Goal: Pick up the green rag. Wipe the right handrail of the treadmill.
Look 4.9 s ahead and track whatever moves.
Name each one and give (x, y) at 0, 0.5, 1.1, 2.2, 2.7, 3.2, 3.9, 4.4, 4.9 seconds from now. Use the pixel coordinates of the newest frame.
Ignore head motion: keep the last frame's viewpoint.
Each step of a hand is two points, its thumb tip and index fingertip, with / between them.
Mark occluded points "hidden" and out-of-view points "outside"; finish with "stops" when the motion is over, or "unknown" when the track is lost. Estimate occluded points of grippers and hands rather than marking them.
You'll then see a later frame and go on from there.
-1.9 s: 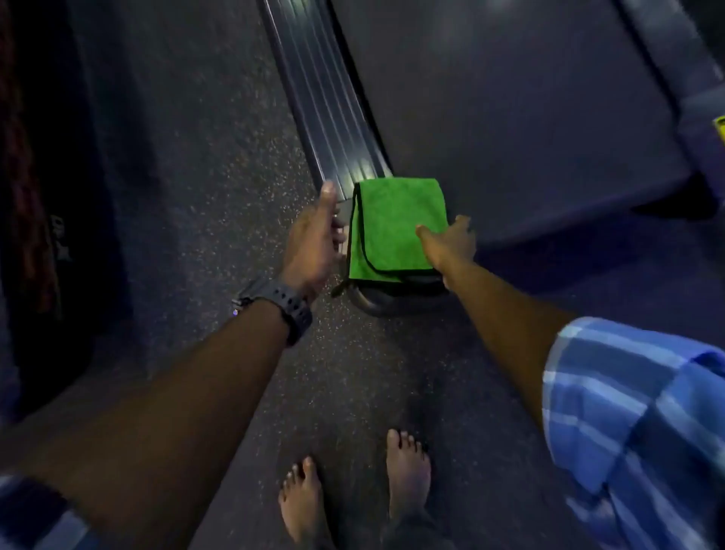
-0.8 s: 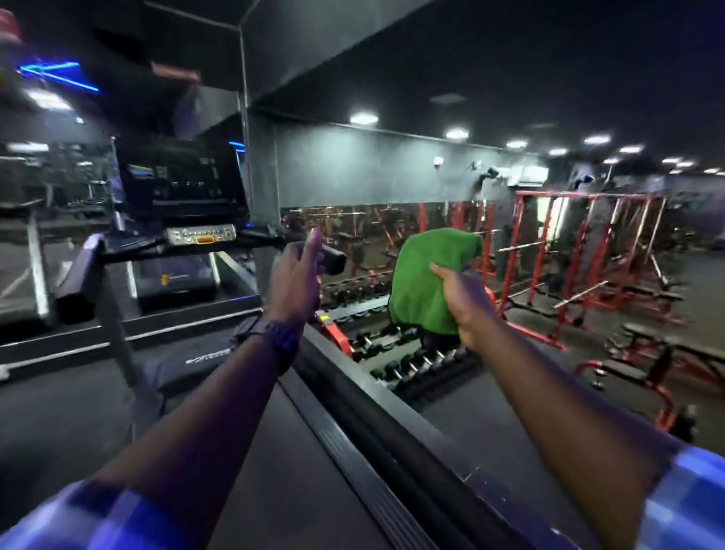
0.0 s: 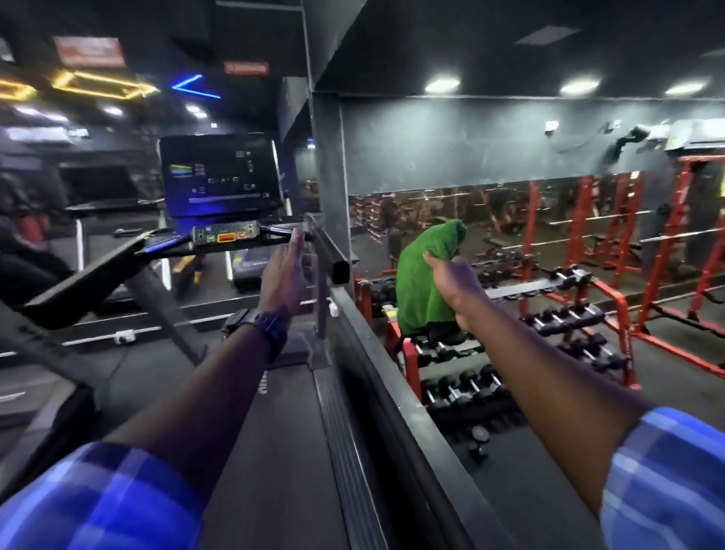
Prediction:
green rag: (426, 279) (401, 254) (339, 265) (342, 262) (349, 280) (349, 263) (338, 258) (335, 253) (336, 240)
left hand: (299, 227)/(316, 253) (314, 220)/(325, 237) (333, 214)/(331, 231) (331, 228)/(337, 249) (351, 230)/(347, 254) (349, 246)/(340, 248) (364, 245)/(341, 247) (368, 244)/(342, 243) (356, 232)/(342, 248)
right hand: (422, 249)/(425, 262) (399, 235)/(404, 243) (325, 262)/(322, 260) (347, 249)/(345, 247) (345, 267)/(336, 272) (351, 254)/(347, 255) (340, 254)/(336, 252) (337, 248)/(333, 244) (333, 235)/(330, 235)

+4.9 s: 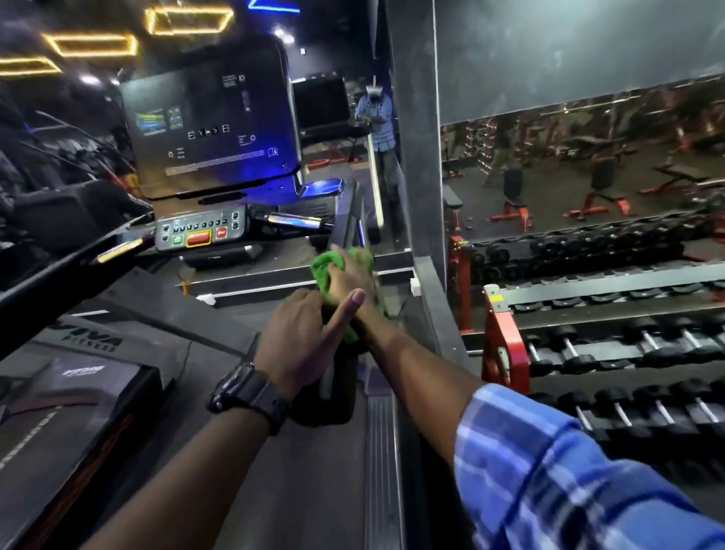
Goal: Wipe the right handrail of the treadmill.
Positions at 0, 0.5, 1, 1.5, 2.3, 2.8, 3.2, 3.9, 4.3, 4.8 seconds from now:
green rag: (340, 279) (345, 272) (354, 275) (364, 281) (357, 261) (348, 250) (353, 247) (357, 274) (362, 281) (361, 266)
left hand: (357, 298)/(327, 328) (368, 300)/(357, 301) (365, 272)/(343, 299) (367, 273)/(350, 279) (372, 269)/(352, 273) unknown
right hand: (323, 275)/(331, 262) (320, 265)/(306, 252) (339, 273)/(327, 255) (354, 258)/(355, 239) (343, 240)/(338, 231) (316, 249)/(314, 243) (333, 234)/(336, 220) (356, 253)/(353, 250) (353, 265)/(356, 254) (362, 253)/(360, 246)

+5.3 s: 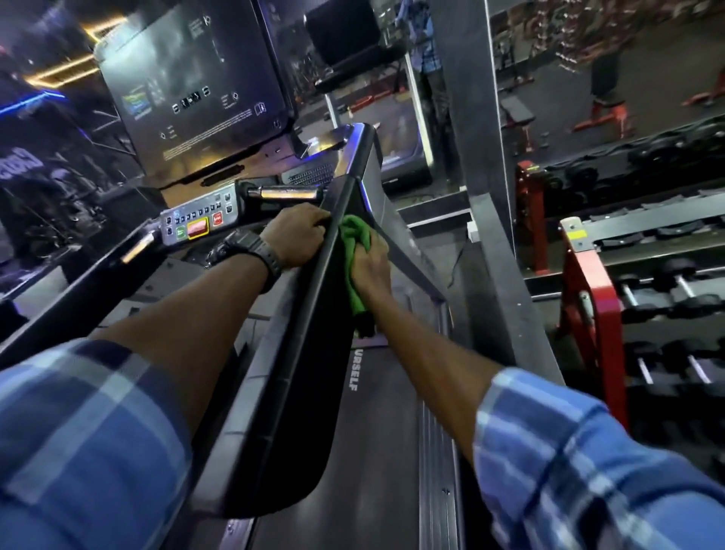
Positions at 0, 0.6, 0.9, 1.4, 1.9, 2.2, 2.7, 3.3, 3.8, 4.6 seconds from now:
green rag: (355, 265) (341, 325) outside (254, 505) (243, 479) (223, 449) (265, 399) (298, 325) (289, 269) (276, 272)
left hand: (319, 230)/(331, 223) (276, 331)/(287, 317) (263, 352)/(281, 345) (259, 339)/(271, 320) (265, 332)/(285, 313) (245, 336)/(280, 313) (226, 309)/(271, 292) (273, 262)/(306, 235) (290, 246)/(315, 212) (302, 212)/(328, 184)
right hand: (352, 245)/(353, 231) (325, 343)/(324, 319) (257, 541)/(234, 482) (205, 521)/(182, 474) (181, 502)/(207, 470) (200, 520)/(229, 475) (221, 461)/(262, 439) (263, 336)/(291, 325) (272, 274)/(292, 273) (259, 252)/(298, 241)

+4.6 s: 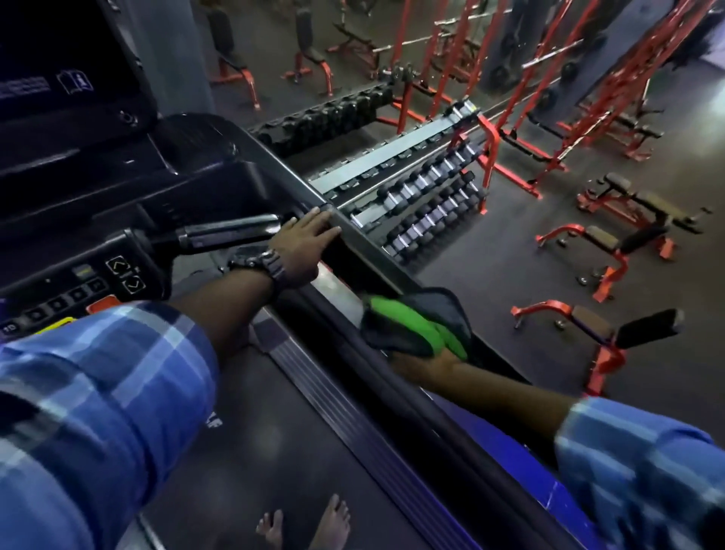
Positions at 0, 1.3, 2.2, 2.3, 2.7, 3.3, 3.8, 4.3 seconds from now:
green rag: (417, 324) (442, 321) (535, 413) (532, 422) (548, 440) (477, 350) (408, 288) (386, 266)
left hand: (310, 257)/(338, 222) (351, 272)/(365, 264) (420, 348)/(439, 325) (439, 365)/(459, 340) (467, 393)/(486, 367) (398, 318)/(415, 297) (334, 274)/(353, 246) (305, 252)/(321, 220)
right hand: (367, 317)/(372, 290) (415, 328)/(414, 283) (492, 413)/(526, 372) (508, 383)/(530, 365) (544, 432)/(583, 409) (442, 323)/(463, 310) (370, 281)/(388, 248) (348, 285)/(345, 238)

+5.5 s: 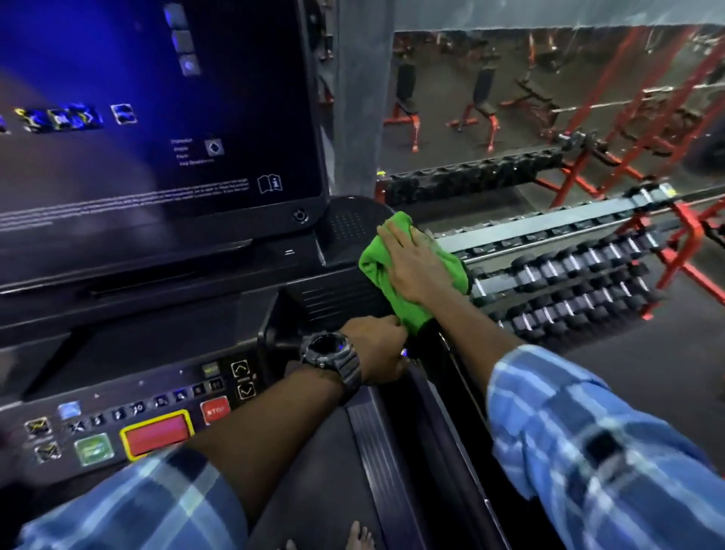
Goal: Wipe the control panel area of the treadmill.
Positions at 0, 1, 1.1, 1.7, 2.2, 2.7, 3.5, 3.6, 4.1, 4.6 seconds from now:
green rag: (408, 272) (384, 268) (392, 257) (342, 279) (377, 278) (401, 363) (365, 358) (365, 372) (374, 346) (376, 342)
left hand: (410, 354)/(403, 332) (375, 336)/(347, 329) (375, 342)/(349, 331) (344, 338)/(323, 323) (336, 352)/(309, 329) (330, 381)/(312, 337) (348, 405)/(326, 311) (349, 408)/(329, 309) (362, 399)/(335, 313) (343, 367)/(317, 311)
right hand: (395, 269)/(383, 232) (369, 285)/(332, 251) (371, 257)/(352, 227) (345, 308)/(321, 315) (369, 282)/(353, 272) (362, 345)/(356, 309) (321, 364)/(321, 319) (317, 377)/(315, 339) (366, 370)/(372, 320) (368, 371)/(363, 320)

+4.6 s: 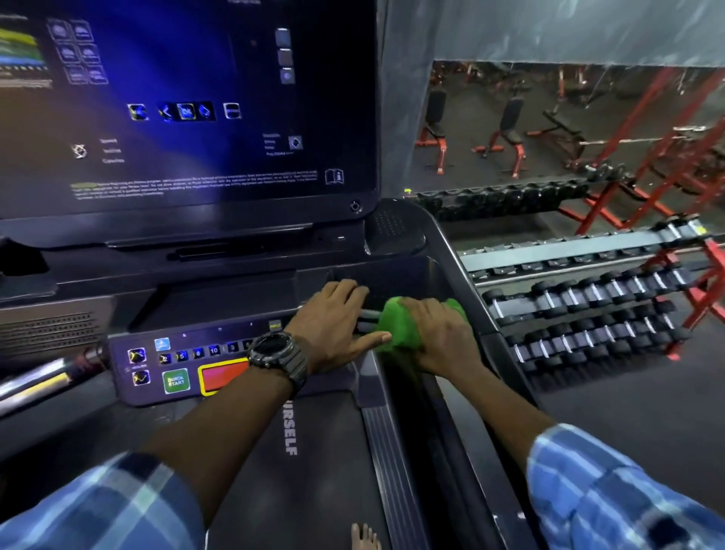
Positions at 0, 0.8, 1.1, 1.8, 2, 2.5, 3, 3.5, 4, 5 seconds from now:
green rag: (412, 323) (330, 268) (265, 293) (236, 324) (195, 296) (92, 361) outside (6, 409) (30, 394) (17, 290)
left hand: (390, 331)/(366, 287) (331, 282)/(305, 279) (240, 292)/(222, 310) (162, 324)/(140, 339) (154, 342)/(140, 331) outside outside outside outside outside
right hand: (403, 348)/(402, 303) (297, 257)/(307, 263) (225, 290)/(242, 291) (213, 330)/(199, 308) (158, 309)/(173, 297) (21, 392)/(31, 347) outside outside/(4, 429) (60, 395)/outside outside

